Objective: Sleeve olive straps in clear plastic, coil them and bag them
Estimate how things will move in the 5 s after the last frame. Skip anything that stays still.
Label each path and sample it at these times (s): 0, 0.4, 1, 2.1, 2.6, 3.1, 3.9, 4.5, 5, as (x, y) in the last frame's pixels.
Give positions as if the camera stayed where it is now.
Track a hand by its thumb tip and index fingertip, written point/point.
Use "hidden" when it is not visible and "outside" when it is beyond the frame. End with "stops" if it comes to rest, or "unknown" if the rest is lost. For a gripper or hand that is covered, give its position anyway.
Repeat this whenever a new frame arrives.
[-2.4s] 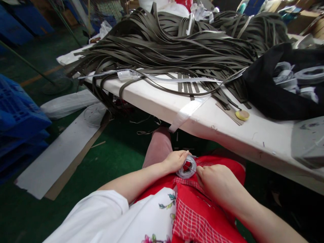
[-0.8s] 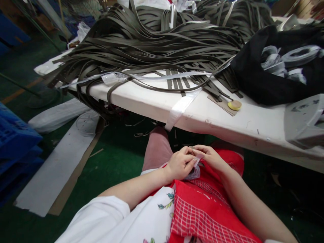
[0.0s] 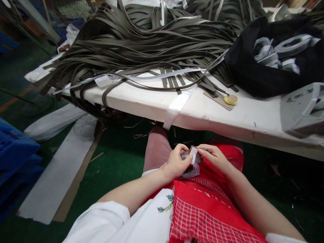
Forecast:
coiled olive strap in clear sleeve: (192, 164) (193, 165) (195, 168) (197, 154) (197, 154) (198, 155) (193, 154) (193, 151) (207, 128)
left hand: (192, 157)/(189, 153) (194, 160)/(191, 154) (197, 165)/(195, 157) (200, 151)/(197, 150) unknown
right hand: (196, 151)/(194, 156) (194, 157)/(197, 158) (195, 161)/(199, 160) (302, 130)/(308, 121) outside (311, 131)/(305, 137) (196, 154)/(203, 163) (190, 153)/(192, 159) (204, 133)/(202, 133)

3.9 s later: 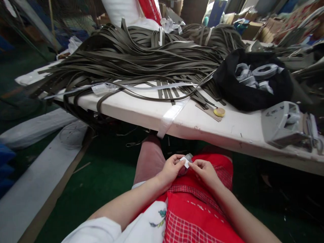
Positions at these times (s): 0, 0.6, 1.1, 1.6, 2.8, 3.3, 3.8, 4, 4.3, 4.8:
coiled olive strap in clear sleeve: (185, 163) (185, 160) (198, 138) (267, 42) hidden hidden hidden hidden hidden hidden
long olive strap in clear sleeve: (154, 88) (154, 88) (154, 88) (154, 88) (157, 86) (166, 98) (189, 130) (186, 121) (184, 127) (195, 117)
bare olive strap: (165, 100) (165, 100) (165, 100) (165, 100) (165, 100) (165, 114) (175, 122) (183, 110) stops
left hand: (187, 159)/(184, 159) (185, 157)/(184, 156) (185, 149)/(184, 143) (180, 131)/(180, 134) (165, 88)/(163, 83) (171, 96)/(171, 94) (190, 141)/(184, 136) (169, 105)/(186, 116) (152, 86)/(158, 90) (141, 82)/(153, 88)
right hand: (188, 164)/(195, 172) (182, 162)/(184, 169) (195, 142)/(194, 142) (292, 32)/(298, 28) (204, 130)/(202, 134) (206, 123)/(200, 128) unknown

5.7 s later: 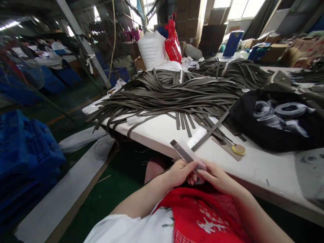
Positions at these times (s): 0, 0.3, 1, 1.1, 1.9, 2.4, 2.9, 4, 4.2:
long olive strap in clear sleeve: (191, 161) (196, 166) (203, 170) (203, 169) (196, 163) (213, 157) (191, 161) (188, 160) (206, 157)
left hand: (195, 160)/(200, 171) (180, 145)/(184, 145) (192, 164)/(194, 162) (189, 163)/(191, 163) (188, 133)/(193, 131) (203, 166)/(199, 182) (186, 143)/(188, 140) (185, 145)/(188, 143) (194, 158)/(190, 167)
right hand: (200, 170)/(197, 169) (209, 171)/(214, 182) (216, 173)/(217, 183) (218, 173)/(219, 184) (193, 187)/(192, 195) (228, 152)/(226, 153) (201, 191)/(193, 201) (195, 188)/(190, 195) (215, 161)/(213, 162)

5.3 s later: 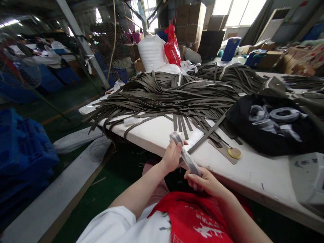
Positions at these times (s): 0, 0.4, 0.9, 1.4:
long olive strap in clear sleeve: (184, 154) (196, 165) (181, 157) (168, 134)
left hand: (183, 146)/(188, 144) (194, 155)/(191, 176) (177, 139)/(181, 159) (160, 120)/(168, 132)
right hand: (190, 175)/(187, 179) (204, 160)/(201, 159) (207, 164)/(205, 172) (198, 162)/(195, 158)

